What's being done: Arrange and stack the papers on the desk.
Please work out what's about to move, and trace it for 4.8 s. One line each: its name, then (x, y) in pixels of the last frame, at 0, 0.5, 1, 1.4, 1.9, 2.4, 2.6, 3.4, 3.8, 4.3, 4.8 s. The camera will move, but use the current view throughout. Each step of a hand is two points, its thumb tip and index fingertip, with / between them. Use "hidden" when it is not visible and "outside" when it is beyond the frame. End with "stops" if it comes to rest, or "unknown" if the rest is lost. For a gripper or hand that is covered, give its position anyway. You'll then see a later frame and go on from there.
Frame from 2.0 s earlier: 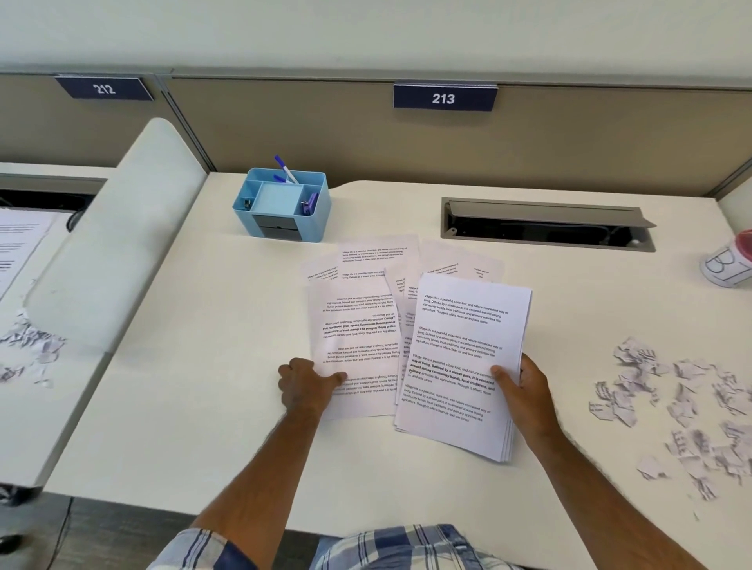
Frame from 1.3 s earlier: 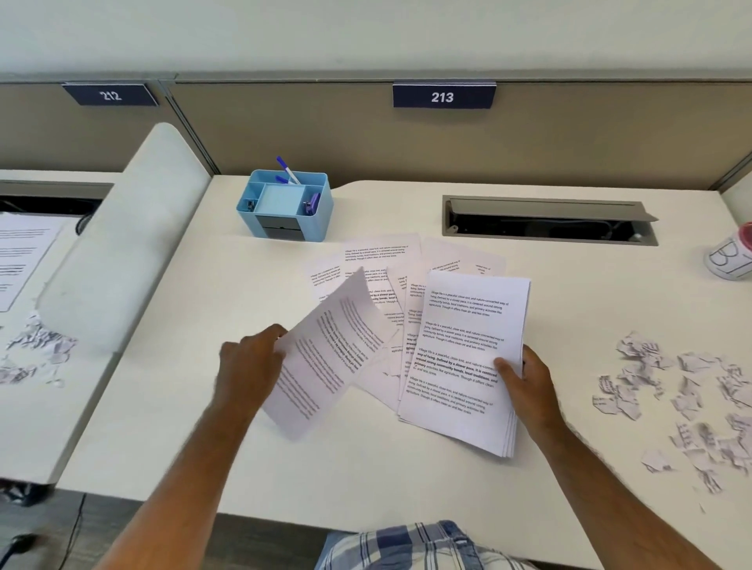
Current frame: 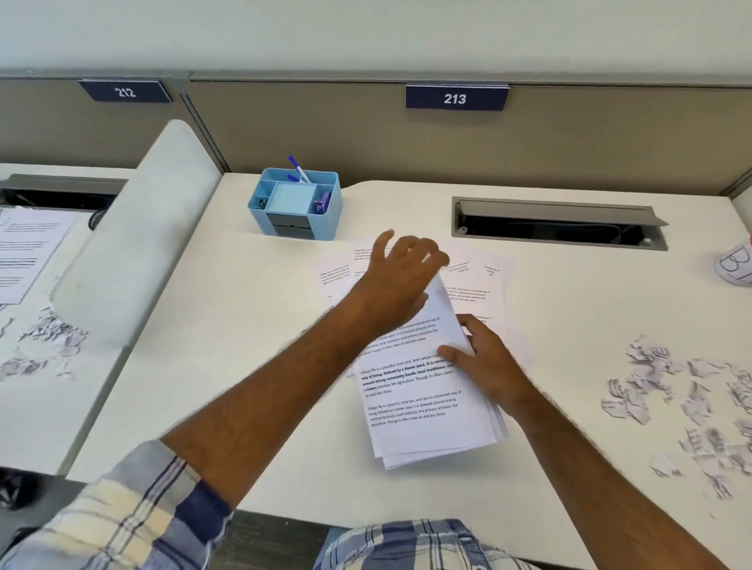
stack of printed papers: (425, 376) (439, 321) (436, 330) (437, 344) (477, 335) (539, 370) (545, 377) (544, 373) (534, 363) (506, 342) (469, 335)
printed paper sheet: (476, 303) (476, 303) (476, 303) (476, 303) (465, 326) (459, 338) (465, 338) (455, 320) (457, 307) (484, 343) (480, 339)
left hand: (421, 294)/(435, 259) (388, 341)/(365, 319) (393, 335)/(388, 317) (406, 337)/(405, 313) (443, 317)/(442, 305) (437, 360)/(406, 343) (442, 365)/(406, 346) (402, 341)/(395, 327) (397, 345)/(390, 323) (425, 362)/(415, 341) (429, 348)/(425, 326)
right hand: (439, 347)/(445, 325) (455, 345)/(455, 324) (466, 335)/(465, 317) (457, 345)/(465, 319) (498, 354)/(505, 341) (557, 386)/(563, 374) (562, 393)/(567, 381) (562, 385)/(572, 372) (543, 371)/(551, 358) (540, 328)/(517, 322) (507, 337)/(500, 328)

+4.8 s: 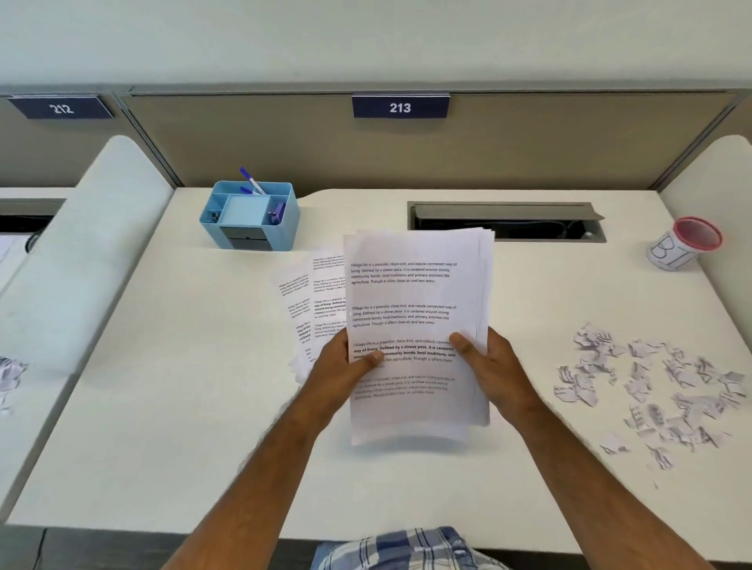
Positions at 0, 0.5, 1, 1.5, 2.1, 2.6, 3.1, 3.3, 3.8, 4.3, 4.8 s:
stack of printed papers: (419, 335) (416, 340) (419, 340) (472, 339) (477, 330) (476, 327) (482, 327) (485, 327) (489, 328) (477, 344) (429, 348)
printed paper sheet: (387, 277) (387, 277) (387, 277) (387, 277) (399, 302) (402, 308) (404, 309) (408, 307) (396, 305) (351, 325) (378, 343)
left hand: (381, 350)/(377, 329) (382, 341)/(375, 317) (378, 340)/(378, 315) (436, 331)/(432, 315) (391, 314)/(379, 312) (401, 320)/(368, 315) (397, 319)/(372, 316) (397, 318)/(385, 316) (369, 307)/(364, 296) (317, 323)/(309, 309) (340, 337)/(332, 319)
right hand: (455, 334)/(449, 326) (447, 341)/(447, 327) (444, 351)/(448, 333) (486, 345)/(496, 340) (492, 330)/(498, 323) (491, 327)/(497, 320) (495, 327)/(503, 320) (498, 327)/(505, 321) (504, 328)/(510, 321) (494, 338)/(501, 330) (447, 338)/(443, 325)

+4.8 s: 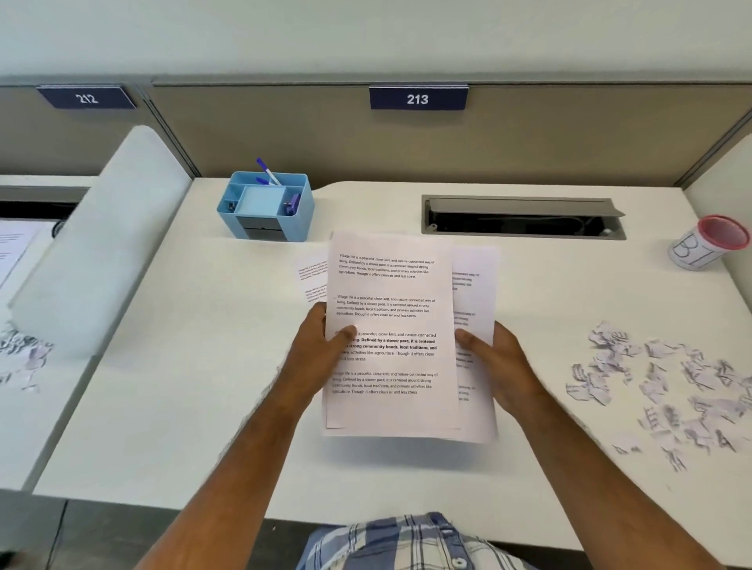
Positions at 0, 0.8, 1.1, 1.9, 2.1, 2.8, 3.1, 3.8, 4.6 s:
stack of printed papers: (441, 341) (389, 302) (383, 328) (385, 333) (386, 331) (410, 324) (416, 322) (426, 315) (432, 318)
printed paper sheet: (356, 273) (356, 273) (356, 273) (356, 273) (356, 273) (356, 273) (350, 283) (356, 288) (357, 286)
left hand: (353, 327)/(345, 309) (346, 318)/(341, 294) (343, 322)/(340, 299) (348, 332)/(345, 310) (349, 333)/(349, 314) (365, 304)/(360, 299) (332, 324)/(308, 324) (340, 335)/(320, 330) (333, 331)/(319, 328)
right hand: (460, 331)/(456, 318) (421, 319)/(427, 301) (413, 326)/(419, 312) (406, 336)/(424, 313) (405, 342)/(419, 321) (428, 339)/(437, 328) (431, 330)/(440, 322) (441, 324)/(449, 316) (445, 328)/(454, 321)

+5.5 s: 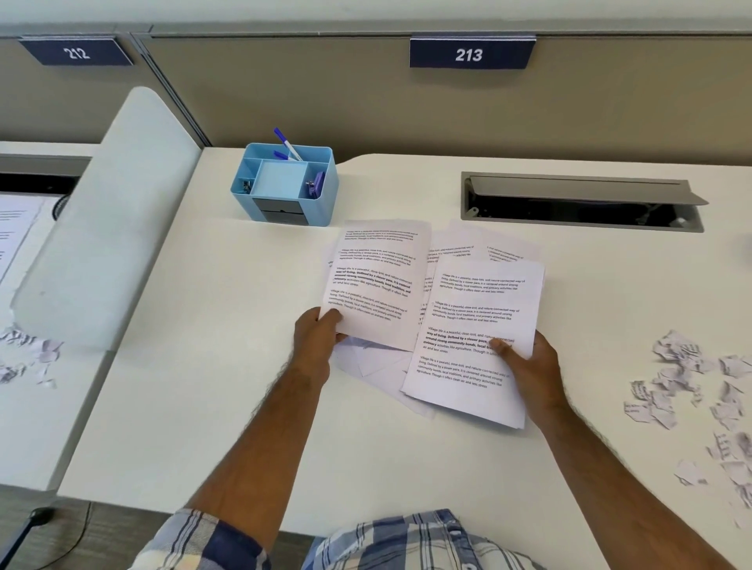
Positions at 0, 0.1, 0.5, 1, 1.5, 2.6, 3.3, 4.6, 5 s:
stack of printed papers: (475, 341) (475, 338) (472, 336) (456, 333) (441, 346) (553, 360) (548, 357) (551, 360) (549, 363)
printed paper sheet: (377, 282) (371, 282) (389, 281) (429, 332) (429, 347) hidden hidden hidden hidden
small bunch of printed sheets: (447, 249) (447, 249) (447, 249) (447, 249) (447, 249) (479, 311) (493, 322) (492, 320) (496, 331)
printed paper sheet: (346, 277) (346, 277) (346, 277) (346, 277) (346, 277) (346, 277) (380, 289) (379, 280) (379, 280)
left hand: (336, 319)/(341, 314) (328, 308)/(331, 306) (346, 315)/(349, 303) (387, 369)/(383, 344) (393, 380)/(382, 342) (442, 345)/(402, 332) (429, 352)/(387, 336) (427, 349)/(392, 330) (418, 351)/(408, 333)
right hand: (493, 341)/(502, 329) (493, 343)/(504, 328) (489, 345)/(504, 327) (499, 323)/(489, 315) (472, 338)/(477, 324) (580, 369)/(595, 350) stops

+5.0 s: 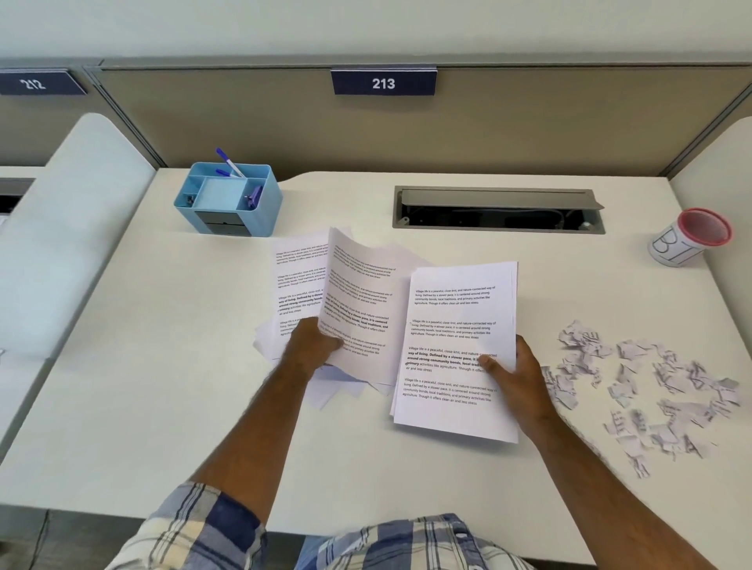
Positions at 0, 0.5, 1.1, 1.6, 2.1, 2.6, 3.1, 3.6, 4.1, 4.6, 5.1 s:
stack of printed papers: (456, 350) (455, 356) (429, 333) (383, 343) (347, 343) (354, 286) (356, 328) (354, 330) (355, 332) (348, 335) (349, 335)
small bunch of printed sheets: (365, 307) (320, 286) (325, 341) (321, 358) (308, 364) hidden hidden hidden hidden hidden hidden
left hand: (340, 345)/(334, 329) (303, 332)/(299, 314) (320, 378)/(312, 342) (317, 405)/(305, 351) (296, 352)/(306, 333) (313, 316)/(305, 283) (325, 323)/(322, 292) (325, 321)/(320, 303) (324, 327)/(310, 314) (318, 322)/(308, 304) (323, 326)/(311, 305)
right hand: (481, 357)/(492, 335) (479, 367)/(491, 346) (443, 339)/(448, 319) (407, 343)/(412, 321) (385, 354)/(395, 322) (386, 322)/(394, 302) (392, 324)/(408, 305) (385, 318)/(409, 302) (385, 322)/(411, 299) (391, 320)/(408, 302) (393, 319)/(408, 298)

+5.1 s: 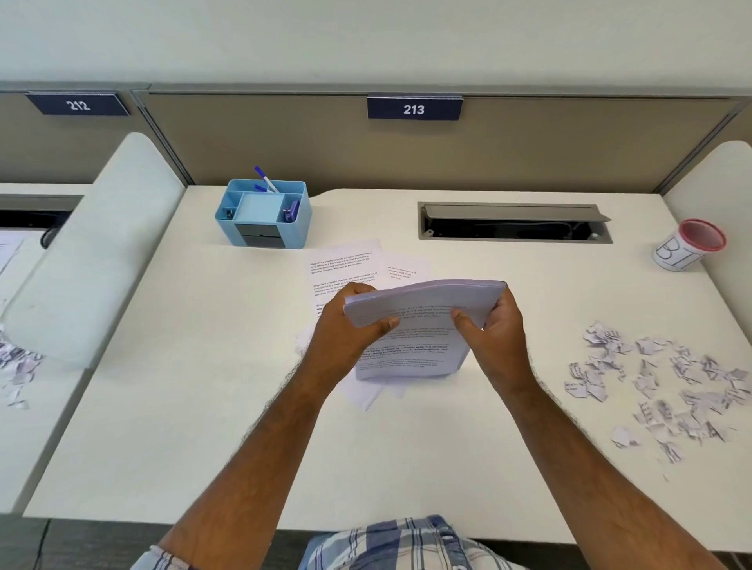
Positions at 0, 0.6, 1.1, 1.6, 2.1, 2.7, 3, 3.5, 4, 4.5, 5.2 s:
stack of printed papers: (416, 328) (414, 328) (413, 331) (413, 332) (416, 330) (419, 331) (418, 328) (427, 332) (434, 327) (434, 325) (441, 334)
left hand: (394, 319)/(379, 301) (387, 307)/(365, 284) (386, 316)/(372, 295) (388, 325)/(368, 295) (368, 303)/(378, 279) (392, 335)/(390, 324) (393, 329)/(389, 323) (401, 308)/(394, 300) (340, 303)/(313, 305) (345, 310)/(313, 297) (322, 295)/(315, 282)
right hand: (454, 313)/(469, 294) (445, 319)/(459, 299) (439, 320)/(457, 301) (436, 326)/(453, 304) (435, 327)/(449, 307) (432, 338)/(438, 322) (433, 336)/(441, 321) (445, 338)/(451, 325) (450, 330)/(456, 320) (449, 328)/(455, 320) (455, 337)/(462, 324)

